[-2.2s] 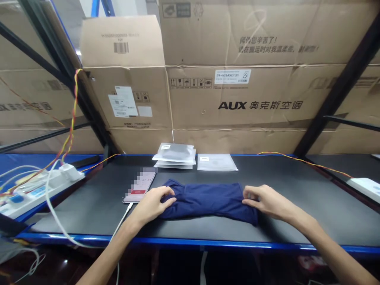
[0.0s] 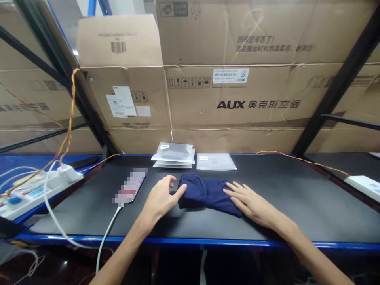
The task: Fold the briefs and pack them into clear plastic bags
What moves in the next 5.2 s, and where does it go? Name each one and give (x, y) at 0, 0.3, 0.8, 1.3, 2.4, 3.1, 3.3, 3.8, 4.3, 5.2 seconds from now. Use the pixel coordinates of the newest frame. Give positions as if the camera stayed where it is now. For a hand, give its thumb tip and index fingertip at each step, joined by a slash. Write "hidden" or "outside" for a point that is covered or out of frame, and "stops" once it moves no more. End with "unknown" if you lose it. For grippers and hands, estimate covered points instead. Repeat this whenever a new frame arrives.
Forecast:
navy blue briefs: (210, 195) (208, 194) (213, 193) (214, 194) (229, 194) (233, 203) (234, 203) (221, 203) (215, 190) (214, 181)
clear plastic bag with white label: (216, 162) (216, 162) (216, 162) (216, 162) (216, 162) (212, 174) (212, 174) (214, 177) stops
left hand: (184, 185)/(179, 183) (184, 192)/(178, 196) (203, 186)/(202, 174) (200, 202)/(202, 186) (204, 181)/(207, 171) (197, 189)/(200, 189) (196, 188)/(198, 187) (199, 190)/(207, 186) (202, 192)/(210, 184) (200, 190)/(207, 188)
right hand: (232, 201)/(223, 191) (230, 200)/(221, 190) (240, 201)/(234, 191) (237, 197)/(229, 185) (232, 213)/(224, 192) (247, 220)/(229, 200) (245, 216)/(230, 200) (234, 215)/(216, 201) (221, 199)/(212, 183) (219, 190)/(207, 177)

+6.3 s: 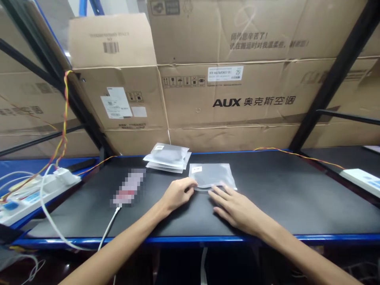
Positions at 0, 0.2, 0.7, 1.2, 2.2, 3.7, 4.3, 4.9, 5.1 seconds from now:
navy blue briefs: (213, 175) (213, 176) (213, 176) (213, 176) (214, 183) (184, 149) (172, 149) (175, 146) (175, 146)
clear plastic bag with white label: (212, 176) (212, 177) (213, 177) (211, 176) (212, 183) (183, 150) (170, 149) (173, 146) (173, 146)
left hand: (192, 187)/(200, 185) (190, 187)/(201, 184) (192, 186)/(200, 181) (217, 196)/(218, 193) (207, 199)/(210, 200) (167, 156)/(176, 150) (163, 167)/(166, 149) (172, 166)/(170, 148) (172, 167)/(170, 148)
right hand: (215, 210)/(208, 196) (233, 207)/(222, 202) (232, 193)/(224, 191) unknown

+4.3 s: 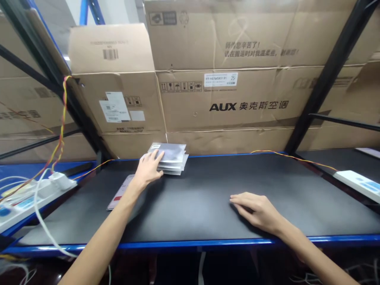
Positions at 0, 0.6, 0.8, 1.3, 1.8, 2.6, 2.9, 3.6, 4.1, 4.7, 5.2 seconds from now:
left hand: (161, 171)/(163, 152) (170, 169)/(168, 151) (170, 171)/(168, 151) (192, 191)/(192, 173) (198, 203)/(198, 181) unknown
right hand: (238, 205)/(230, 203) (238, 205)/(229, 202) (238, 204)/(230, 202) (223, 203)/(216, 192) unknown

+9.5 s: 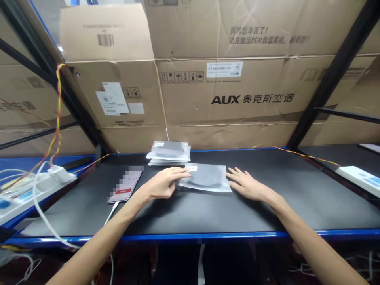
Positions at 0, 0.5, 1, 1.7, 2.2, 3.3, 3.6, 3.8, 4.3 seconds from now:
navy blue briefs: (206, 177) (207, 173) (208, 173) (210, 172) (204, 172) (209, 174) (214, 187) (211, 195) (208, 203)
clear plastic bag with white label: (205, 177) (206, 174) (207, 175) (210, 174) (203, 173) (208, 172) (209, 172) (208, 174) (206, 170)
left hand: (175, 185)/(192, 178) (186, 187)/(190, 189) (187, 188)/(189, 189) (187, 188)/(190, 191) (178, 177)/(181, 180) (206, 181)/(207, 179) (205, 190)/(212, 188) (201, 194)/(209, 195) (194, 200)/(203, 201)
right hand: (229, 183)/(225, 174) (221, 190)/(212, 181) (209, 193)/(204, 188) (201, 192)/(194, 191) (230, 185)/(226, 185) (230, 190)/(226, 193) (234, 184)/(235, 189) (234, 183)/(235, 189) (225, 189)/(219, 178)

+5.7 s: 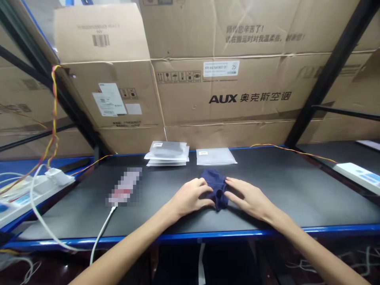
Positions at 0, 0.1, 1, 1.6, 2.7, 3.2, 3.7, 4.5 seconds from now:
navy blue briefs: (214, 189) (213, 189) (212, 188) (202, 187) (202, 189) (200, 197) (204, 199) (205, 196)
left hand: (215, 205)/(215, 194) (215, 201)/(215, 194) (200, 192)/(200, 185) (167, 181)/(167, 177) (169, 189)/(173, 190) (159, 218)/(168, 222) (182, 186)/(189, 184) (188, 165)/(191, 165)
right hand: (227, 194)/(223, 182) (225, 197)/(222, 182) (233, 188)/(224, 178) (232, 200)/(224, 186) (242, 200)/(235, 199) (248, 218)/(236, 218) (240, 198)/(230, 184) (230, 163)/(230, 164)

